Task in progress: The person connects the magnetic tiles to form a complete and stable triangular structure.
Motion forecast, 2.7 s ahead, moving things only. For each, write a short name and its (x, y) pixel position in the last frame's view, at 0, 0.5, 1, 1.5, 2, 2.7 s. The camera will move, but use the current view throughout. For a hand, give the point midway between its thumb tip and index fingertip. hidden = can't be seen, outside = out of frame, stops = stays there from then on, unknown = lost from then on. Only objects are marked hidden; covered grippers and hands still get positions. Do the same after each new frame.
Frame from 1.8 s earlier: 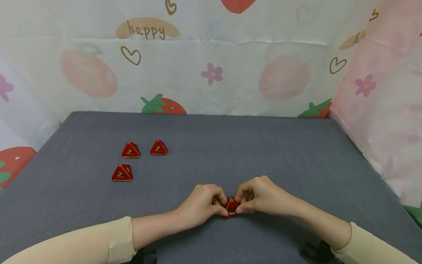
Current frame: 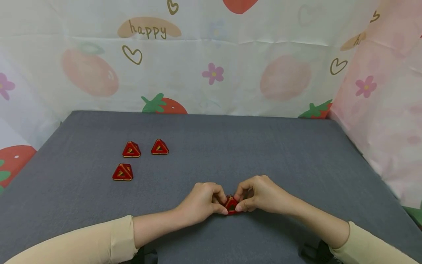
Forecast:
red magnetic tile pyramid: (231, 205) (222, 199) (200, 185) (180, 174) (166, 163) (154, 167)
left hand: (224, 203) (216, 198) (195, 184) (176, 174) (163, 163) (152, 168)
right hand: (231, 203) (222, 196) (202, 183) (183, 172) (170, 163) (159, 167)

